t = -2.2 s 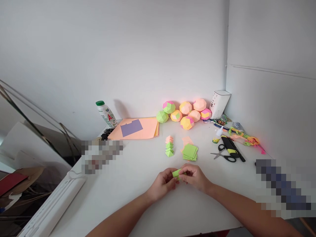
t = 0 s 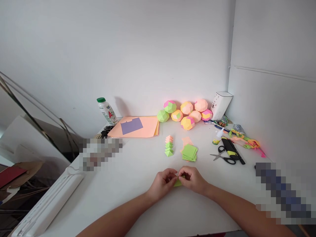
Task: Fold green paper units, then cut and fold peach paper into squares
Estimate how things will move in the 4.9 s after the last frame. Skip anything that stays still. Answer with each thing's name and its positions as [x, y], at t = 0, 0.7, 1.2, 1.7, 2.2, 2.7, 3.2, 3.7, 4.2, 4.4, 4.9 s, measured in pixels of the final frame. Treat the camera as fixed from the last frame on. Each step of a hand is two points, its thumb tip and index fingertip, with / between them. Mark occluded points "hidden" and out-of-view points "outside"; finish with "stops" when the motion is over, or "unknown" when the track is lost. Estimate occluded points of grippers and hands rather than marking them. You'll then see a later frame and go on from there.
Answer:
small green paper square: [178, 182] [178, 176] [178, 179] [177, 178] [177, 176] [177, 178] [173, 170] [175, 174] [175, 172] stops
left hand: [179, 177]/[177, 176] [175, 171]/[171, 177] [177, 173]/[175, 174] [177, 176]/[176, 172] [175, 169]/[175, 174] [177, 172]/[176, 178] [172, 165]/[170, 172] [173, 166]/[173, 174] [173, 166]/[173, 173] [174, 167]/[174, 174] [178, 174]/[176, 176]
right hand: [180, 179]/[180, 179] [185, 171]/[183, 167] [180, 172]/[176, 174] [180, 174]/[176, 175] [181, 179]/[174, 171] [180, 171]/[176, 171] [181, 177]/[179, 173] [176, 184]/[174, 173] [178, 182]/[175, 169] [179, 178]/[177, 175] [179, 174]/[179, 175]

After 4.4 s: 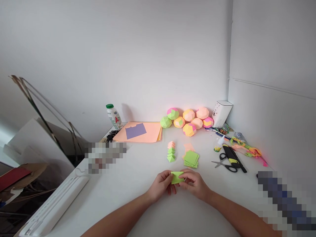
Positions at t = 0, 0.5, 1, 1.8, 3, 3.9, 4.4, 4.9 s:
left hand: [176, 172]/[176, 179] [180, 179]/[177, 182] [179, 179]/[178, 182] [180, 180]/[178, 186] [180, 178]/[176, 185] [179, 184]/[174, 185] [179, 180]/[174, 184] [177, 176]/[168, 176]
right hand: [180, 184]/[178, 180] [180, 180]/[180, 181] [181, 178]/[180, 179] [181, 178]/[180, 179] [179, 180]/[180, 183] [185, 178]/[188, 179] [182, 178]/[186, 182] [184, 176]/[188, 180]

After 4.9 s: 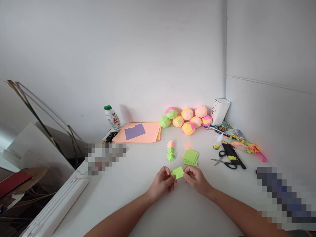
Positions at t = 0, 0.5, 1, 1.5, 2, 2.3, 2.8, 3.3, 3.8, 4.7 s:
small green paper square: [177, 173] [180, 174] [180, 182] [178, 181] [178, 181] [178, 182] [178, 183] [179, 183] [179, 180] [180, 186]
left hand: [176, 174]/[168, 175] [177, 177]/[178, 178] [178, 177]/[172, 177] [178, 183]/[181, 175] [179, 182]/[184, 179] [180, 183]/[185, 183] [179, 183]/[182, 190] [180, 182]/[181, 185] [179, 181]/[177, 183] [179, 179]/[177, 182]
right hand: [184, 174]/[188, 178] [184, 175]/[183, 176] [180, 179]/[184, 183] [180, 182]/[182, 184] [180, 179]/[181, 177] [180, 180]/[181, 180] [180, 180]/[182, 181] [181, 178]/[182, 183] [181, 178]/[180, 180] [180, 181]/[178, 184]

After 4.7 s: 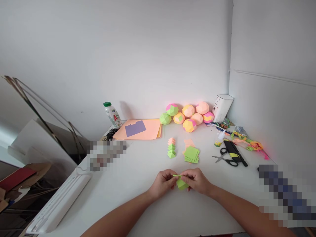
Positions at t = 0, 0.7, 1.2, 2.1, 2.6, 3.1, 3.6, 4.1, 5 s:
left hand: [180, 176]/[178, 179] [179, 176]/[177, 178] [176, 172]/[172, 177] [177, 175]/[173, 176] [173, 169]/[170, 174] [180, 177]/[175, 179] [176, 172]/[172, 169] [178, 177]/[178, 173] [178, 177]/[181, 175]
right hand: [181, 178]/[179, 181] [182, 176]/[180, 180] [181, 176]/[181, 180] [185, 175]/[189, 176] [182, 174]/[185, 179] [182, 172]/[183, 176] [182, 175]/[180, 174] [180, 177]/[181, 176] [182, 176]/[184, 178]

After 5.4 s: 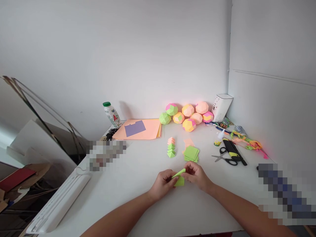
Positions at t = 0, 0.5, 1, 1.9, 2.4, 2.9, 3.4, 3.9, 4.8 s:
right hand: [181, 174]/[184, 171] [182, 173]/[181, 173] [182, 173]/[183, 175] [186, 167]/[182, 170] [182, 174]/[182, 174] [181, 175]/[181, 176] stops

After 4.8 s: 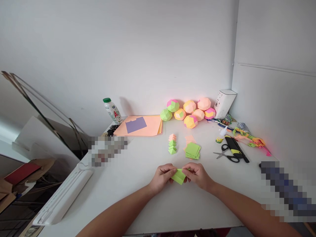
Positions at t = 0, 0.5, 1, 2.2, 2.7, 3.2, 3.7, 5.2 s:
left hand: [177, 169]/[179, 175] [180, 172]/[177, 175] [177, 170]/[174, 173] [179, 176]/[177, 178] [178, 171]/[177, 170] [176, 169]/[175, 170] [179, 176]/[178, 166] [179, 173]/[175, 170]

